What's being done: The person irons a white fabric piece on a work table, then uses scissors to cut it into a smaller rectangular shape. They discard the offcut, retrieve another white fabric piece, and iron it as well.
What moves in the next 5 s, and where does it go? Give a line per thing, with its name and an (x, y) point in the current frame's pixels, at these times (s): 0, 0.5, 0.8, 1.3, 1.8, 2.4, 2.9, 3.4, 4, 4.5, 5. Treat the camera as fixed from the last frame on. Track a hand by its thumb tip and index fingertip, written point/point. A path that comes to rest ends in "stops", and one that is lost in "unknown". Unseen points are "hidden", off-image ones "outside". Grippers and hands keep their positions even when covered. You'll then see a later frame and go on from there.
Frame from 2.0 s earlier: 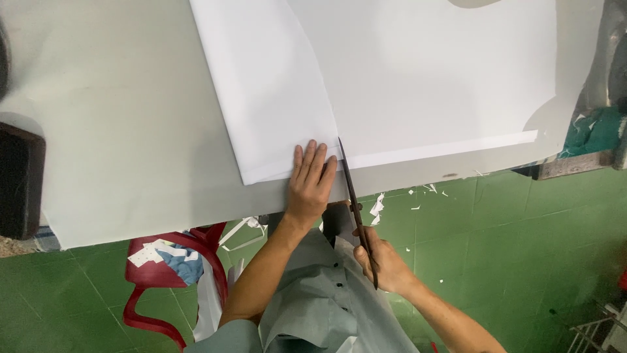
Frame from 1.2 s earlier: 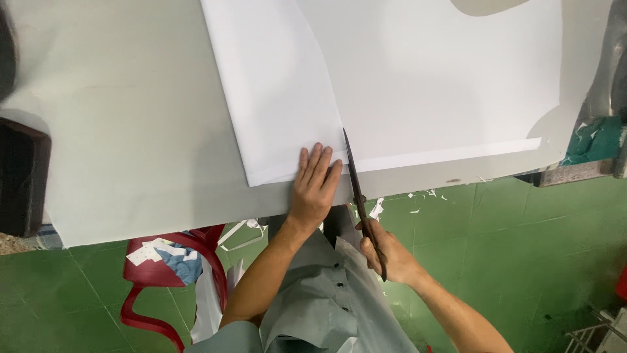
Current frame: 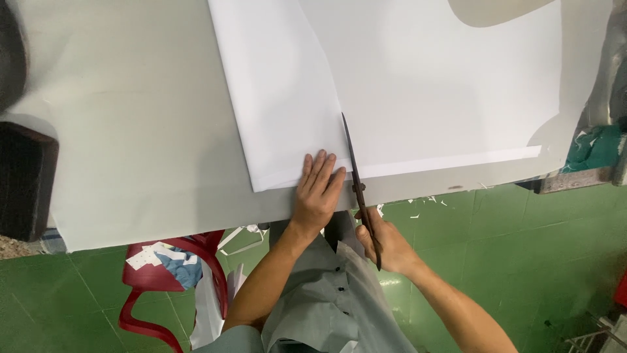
large black tailor's scissors: (358, 187) (358, 182) (356, 177) (357, 169) (357, 166) (356, 153) (354, 143) (351, 136) (348, 124) (349, 115) (348, 107)
right hand: (357, 225)/(355, 225) (359, 219)/(358, 225) (356, 214)/(355, 218) (357, 206)/(356, 213) (360, 202)/(358, 212) (354, 188)/(355, 201) (350, 180)/(354, 190) (351, 174)/(357, 185) (353, 160)/(357, 171) (355, 148)/(359, 162) (356, 138)/(362, 157)

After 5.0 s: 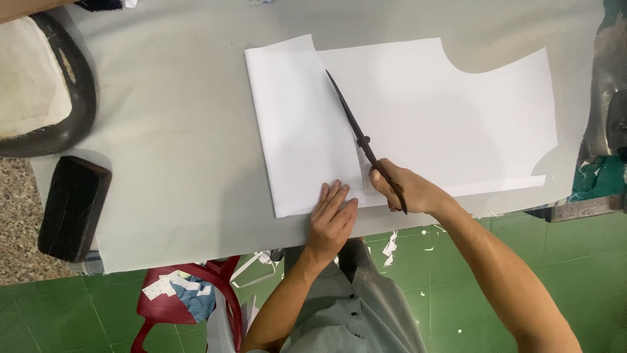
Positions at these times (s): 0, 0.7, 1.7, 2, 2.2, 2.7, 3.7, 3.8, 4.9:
large black tailor's scissors: (362, 141) (357, 132) (406, 220) (445, 167) (452, 71) outside (409, 5) stops
white shirt panel: (395, 123) (395, 123) (385, 124) (382, 117) (382, 113) (358, 115) (263, 154) (251, 175) (251, 304)
left hand: (354, 203)/(357, 199) (353, 204)/(357, 200) (350, 202)/(351, 197) (350, 202)/(344, 193) (347, 198)/(342, 195) (200, 188)/(202, 187) outside outside outside
right hand: (369, 168)/(374, 186) (358, 159)/(370, 178) (404, 261)/(402, 256) (424, 205)/(440, 193) (438, 119)/(462, 96) (417, 83)/(421, 57) (331, 196)/(320, 190) (313, 201)/(301, 198) outside

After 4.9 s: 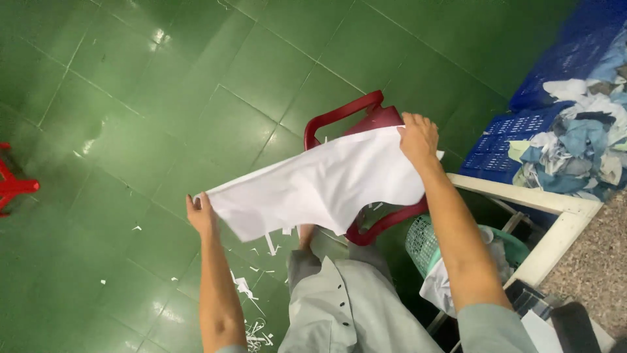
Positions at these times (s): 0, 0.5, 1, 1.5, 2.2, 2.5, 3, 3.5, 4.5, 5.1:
white shirt panel: (313, 184) (320, 170) (348, 114) (348, 114) hidden hidden hidden hidden hidden hidden
left hand: (203, 192)/(187, 196) (327, 187)/(315, 170) (420, 235)/(434, 209) outside outside outside outside outside outside outside
right hand: (398, 129)/(403, 115) (443, 213)/(456, 206) (442, 352)/outside outside outside outside outside outside outside outside

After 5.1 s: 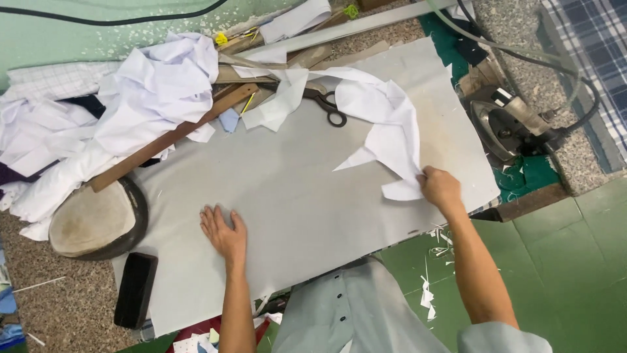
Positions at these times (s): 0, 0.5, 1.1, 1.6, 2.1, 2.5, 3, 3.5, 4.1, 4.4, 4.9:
white shirt panel with placket: hidden hidden hidden hidden hidden hidden hidden hidden (288, 176) (290, 186) (336, 195)
jagged white fabric scrap: (390, 132) (353, 195) (303, 237) (247, 204) (263, 195) (197, 126) (192, 95) (201, 131) hidden hidden hidden
white interfacing strip: (277, 103) (277, 103) (308, 115) (358, 110) (335, 145) (334, 166) (303, 138) (313, 140) (409, 56) (265, 56) (240, 121)
crumpled bunch of white fabric: (159, 86) (159, 86) (159, 86) (159, 86) (159, 86) (159, 86) (159, 86) (129, 83) (168, 150) (185, 167) (184, 156)
left hand: (232, 212)/(215, 206) (368, 204)/(361, 195) (260, 280)/(266, 273) (272, 226)/(247, 191) (278, 204)/(276, 201) (157, 108)/(151, 106) (175, 61)/(169, 61) (152, 85)/(121, 52) (379, 237)/(372, 209) (359, 238)/(359, 221) (224, 192)/(198, 152)
right hand: (418, 178)/(424, 175) (369, 239)/(373, 229) (370, 128)/(379, 118) (288, 246)/(274, 223) (340, 162)/(344, 158) (327, 186)/(331, 181) (281, 160)/(280, 146) (311, 155)/(317, 143) (398, 61)/(413, 43) (251, 132)/(235, 108) (372, 175)/(373, 169)

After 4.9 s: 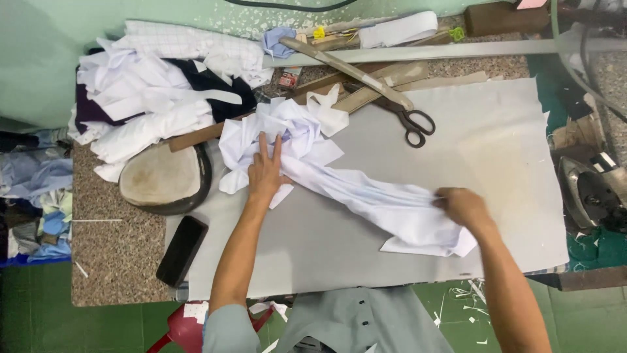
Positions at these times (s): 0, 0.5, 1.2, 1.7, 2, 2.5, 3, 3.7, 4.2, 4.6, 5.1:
white shirt panel with placket: (392, 211) (443, 182) (428, 180) (437, 197) (357, 243) (345, 248) (363, 241) (335, 240) (362, 232) (366, 229) (362, 240)
crumpled bunch of white fabric: (274, 139) (217, 62) (207, 86) stops
left hand: (290, 180)/(279, 136) (191, 64)/(184, 50) (366, 224)/(365, 197) (300, 201)/(302, 200) (200, 278)/(198, 282) (233, 218)/(209, 213) (279, 253)/(254, 239) (264, 255)/(242, 244) (284, 252)/(261, 240) (293, 275)/(267, 268) (272, 289)/(258, 275)
right hand: (437, 201)/(437, 195) (397, 183)/(412, 159) (464, 232)/(461, 225) (598, 250)/(587, 216) (522, 257)/(512, 255) (504, 207)/(507, 194) (489, 250)/(509, 233) (427, 214)/(433, 210) (482, 216)/(504, 201) (475, 260)/(487, 235) (463, 271)/(476, 247)

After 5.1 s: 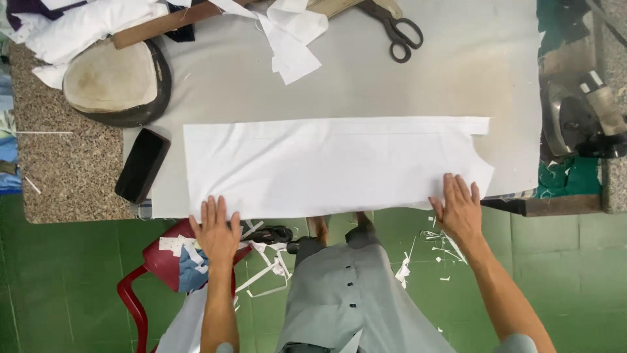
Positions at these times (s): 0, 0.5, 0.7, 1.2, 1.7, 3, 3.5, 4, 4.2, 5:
steam iron: (578, 118) (578, 118) (578, 118) (578, 118) (578, 117) (165, 166) (282, 154) (412, 146) (433, 144) (496, 143)
black rectangular pressing block: (142, 166) (142, 166) (142, 166) (142, 166) (142, 166) (147, 238) (222, 162) (297, 142) (297, 144) (291, 145)
left hand: (237, 212)/(222, 198) (243, 207)/(218, 190) (245, 201)/(227, 186) (468, 181)/(444, 154) (442, 183)/(424, 156) (133, 238)/(142, 237) (231, 178)/(224, 152) (306, 163)/(309, 137) (307, 165)/(310, 138) (301, 162)/(300, 136)
right hand: (430, 198)/(445, 174) (417, 195)/(434, 171) (451, 185)/(472, 169) (602, 140)/(620, 121) (581, 93)/(602, 99) (129, 168)/(147, 154) (250, 144)/(271, 144) (410, 125)/(427, 135) (435, 124)/(453, 133) (500, 118)/(519, 121)

